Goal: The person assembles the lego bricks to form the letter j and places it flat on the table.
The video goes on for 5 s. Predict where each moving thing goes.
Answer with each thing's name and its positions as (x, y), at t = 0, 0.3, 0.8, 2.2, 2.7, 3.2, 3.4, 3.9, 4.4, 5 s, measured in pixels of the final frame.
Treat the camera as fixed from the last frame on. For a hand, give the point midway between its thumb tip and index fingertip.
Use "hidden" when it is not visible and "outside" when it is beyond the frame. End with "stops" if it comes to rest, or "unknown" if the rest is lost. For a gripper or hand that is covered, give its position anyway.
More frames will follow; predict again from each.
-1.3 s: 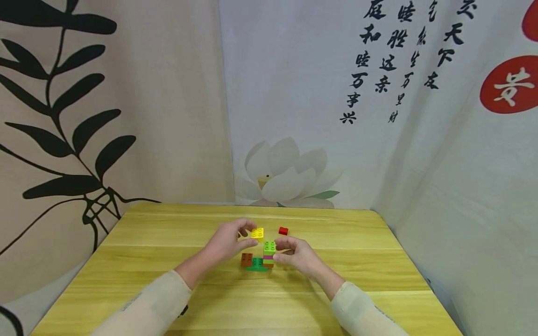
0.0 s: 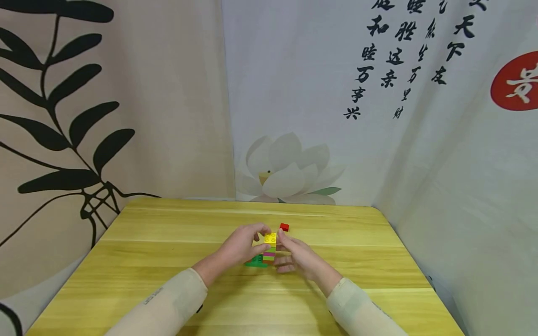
yellow lego brick: (271, 239) (270, 240) (270, 241) (271, 240) (270, 239) (270, 226) (269, 229) (270, 239) stops
red lego brick: (284, 227) (284, 227) (284, 227) (284, 227) (284, 227) (284, 227) (284, 227) (284, 227) (283, 225) (272, 231)
left hand: (266, 241) (265, 242) (265, 242) (265, 241) (245, 255) (245, 260) (247, 262) (249, 265) (251, 262) (254, 266)
right hand: (270, 236) (268, 239) (269, 235) (270, 233) (267, 242) (267, 225) (265, 227) (269, 233) (275, 229) (276, 234)

